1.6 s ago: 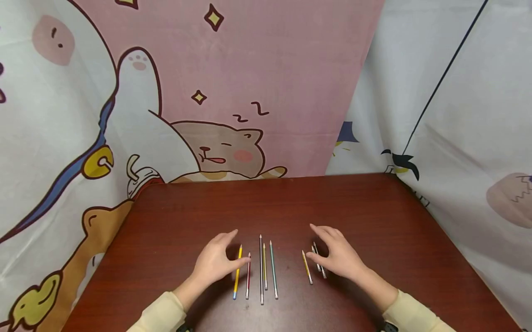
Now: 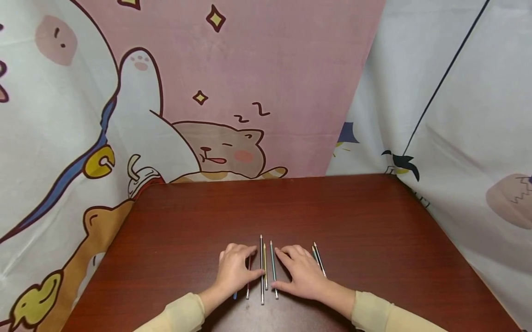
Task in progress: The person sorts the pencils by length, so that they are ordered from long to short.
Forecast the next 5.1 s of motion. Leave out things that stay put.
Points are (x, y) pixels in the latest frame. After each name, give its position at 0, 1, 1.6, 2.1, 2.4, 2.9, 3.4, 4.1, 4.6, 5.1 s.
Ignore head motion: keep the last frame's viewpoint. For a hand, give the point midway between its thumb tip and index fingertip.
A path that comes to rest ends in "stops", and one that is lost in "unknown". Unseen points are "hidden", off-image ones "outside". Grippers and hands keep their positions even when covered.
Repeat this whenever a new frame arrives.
long black pencil: (262, 269) (260, 266) (258, 258) (258, 252) (258, 247) (258, 246) (258, 244) (257, 241) (252, 232) (248, 223)
teal green pencil: (274, 269) (274, 260) (274, 251) (274, 243) (276, 239) (277, 237) (280, 236) (279, 233) (285, 229) (279, 220)
red pencil: (248, 286) (248, 286) (251, 277) (250, 276) (248, 275) (248, 275) (243, 274) stops
left hand: (266, 261) (266, 257) (265, 253) (265, 247) (266, 242) (267, 240) (265, 240) (264, 236) (257, 227) (253, 218)
right hand: (279, 266) (279, 262) (280, 253) (281, 246) (282, 243) (283, 240) (285, 236) (286, 233) (290, 228) (285, 220)

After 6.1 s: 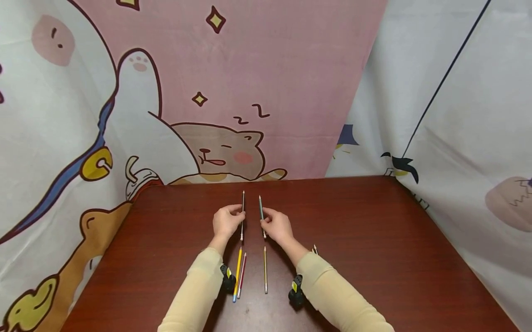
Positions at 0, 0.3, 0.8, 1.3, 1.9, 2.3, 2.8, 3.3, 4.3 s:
long black pencil: (243, 216) (240, 217) (234, 216) (228, 217) (228, 218) (226, 218) (222, 218) stops
teal green pencil: (263, 217) (260, 217) (255, 216) (251, 217) (251, 218) (247, 218) (242, 219) (237, 221) (230, 222)
left hand: (249, 210) (246, 211) (239, 211) (234, 212) (234, 213) (233, 213) (229, 214) stops
right hand: (268, 215) (266, 216) (260, 214) (256, 215) (256, 216) (252, 217) (247, 217) (242, 218) (235, 220)

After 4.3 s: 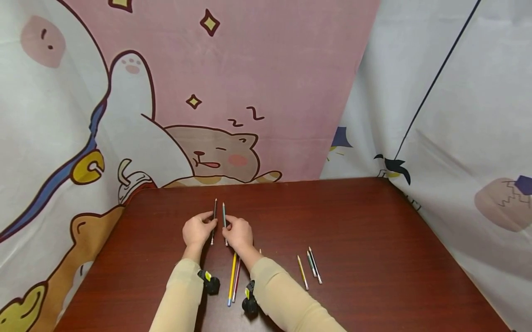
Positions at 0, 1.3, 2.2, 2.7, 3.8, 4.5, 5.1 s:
left hand: (220, 217) (218, 217) (208, 222) (211, 224) (215, 232) (223, 239) (229, 247)
right hand: (230, 223) (227, 225) (224, 231) (224, 230) (228, 227) (245, 226) (276, 231)

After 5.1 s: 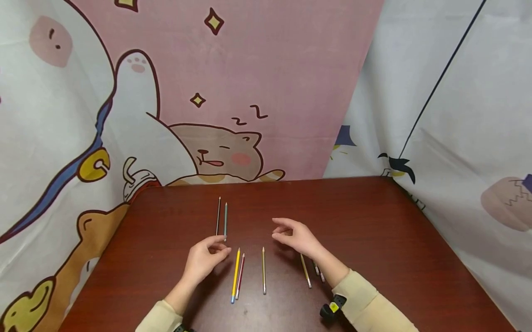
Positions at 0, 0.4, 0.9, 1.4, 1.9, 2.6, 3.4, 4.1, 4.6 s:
yellow pencil with blue end: (236, 275) (236, 275) (236, 275) (236, 275) (236, 275) (236, 275) (232, 272) (230, 262) (230, 261)
thin yellow striped pencil: (263, 270) (263, 270) (263, 270) (263, 270) (263, 270) (263, 270) (268, 261) (271, 257) (271, 256)
left hand: (233, 245) (237, 250) (242, 255) (243, 260) (244, 262) (246, 264) (241, 260) stops
right hand: (279, 229) (292, 232) (281, 251) (274, 260) (272, 265) (267, 269) (272, 262) (274, 258) (275, 256)

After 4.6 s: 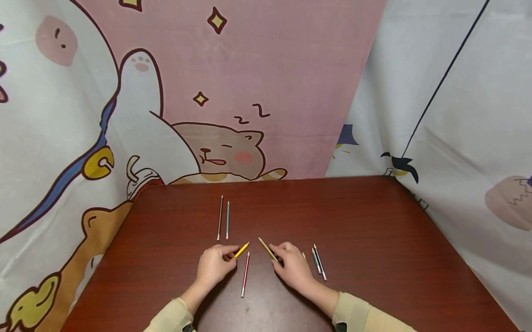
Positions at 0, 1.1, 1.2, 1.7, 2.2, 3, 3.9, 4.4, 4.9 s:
yellow pencil with blue end: (232, 259) (230, 258) (230, 257) (231, 249) (233, 237) (233, 222) stops
thin yellow striped pencil: (273, 255) (271, 249) (271, 248) (274, 242) (274, 237) (269, 232) (265, 226) (262, 224) (260, 223)
left hand: (241, 254) (239, 251) (239, 250) (239, 241) (239, 228) (240, 214) stops
right hand: (277, 254) (277, 249) (278, 248) (280, 242) (280, 236) (275, 230) (270, 224) (268, 222) (267, 220)

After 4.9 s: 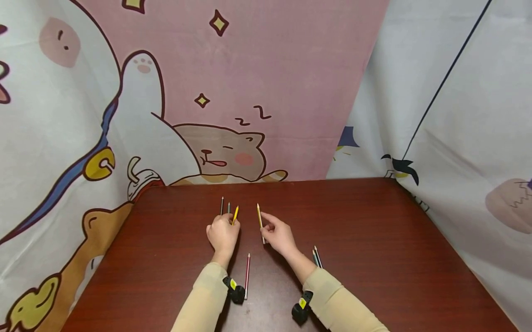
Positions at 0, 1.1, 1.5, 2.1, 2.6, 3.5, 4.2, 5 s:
yellow pencil with blue end: (234, 221) (253, 223) (253, 223) (253, 223) (252, 224) (241, 223) (235, 222) (234, 223)
left hand: (239, 219) (243, 218) (255, 222) (264, 230) (261, 232) (250, 232) (246, 231) (243, 231)

